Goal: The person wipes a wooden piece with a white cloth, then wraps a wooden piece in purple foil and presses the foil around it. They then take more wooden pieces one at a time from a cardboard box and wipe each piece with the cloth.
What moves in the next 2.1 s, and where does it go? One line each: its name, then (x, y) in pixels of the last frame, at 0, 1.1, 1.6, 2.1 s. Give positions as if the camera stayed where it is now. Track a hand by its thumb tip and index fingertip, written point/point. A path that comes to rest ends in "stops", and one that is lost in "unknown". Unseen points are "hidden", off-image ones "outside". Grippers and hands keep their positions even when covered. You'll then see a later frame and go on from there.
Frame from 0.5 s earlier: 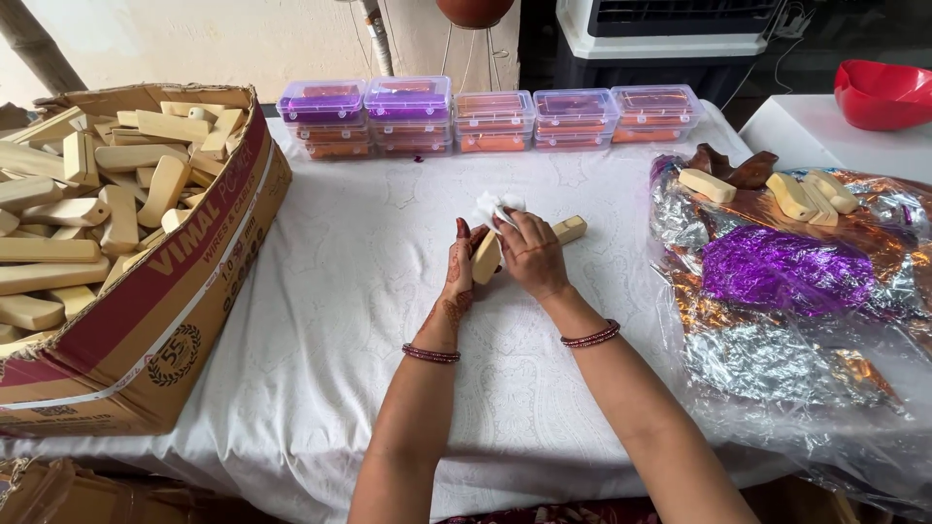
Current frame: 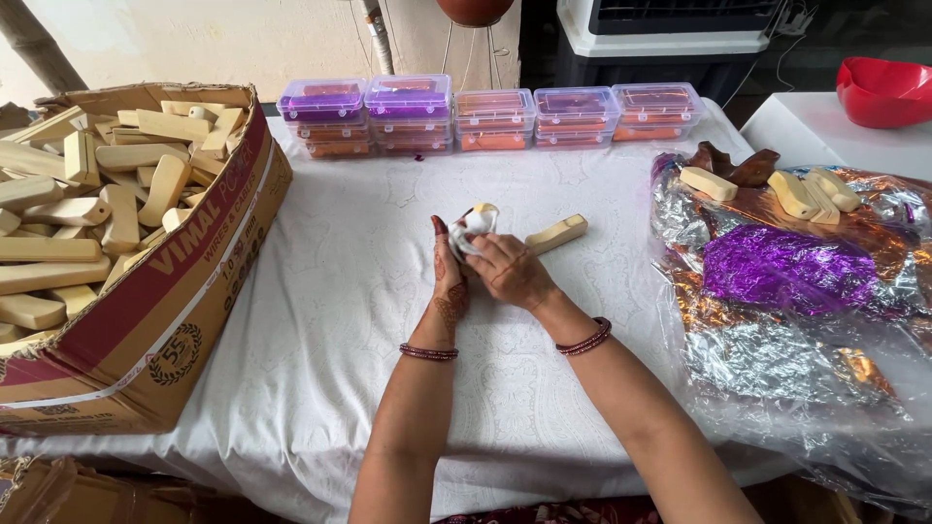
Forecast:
white cloth: (470, 230) (496, 206) (478, 227) (493, 209)
pale wooden piece: (476, 237) (482, 254) (475, 257) (483, 256)
left hand: (431, 220)/(472, 213) (449, 222)/(480, 226) (444, 220)/(478, 225) (457, 222)/(484, 228)
right hand: (474, 261)/(467, 253) (498, 235)/(496, 215) (486, 256)/(475, 239) (498, 237)/(495, 218)

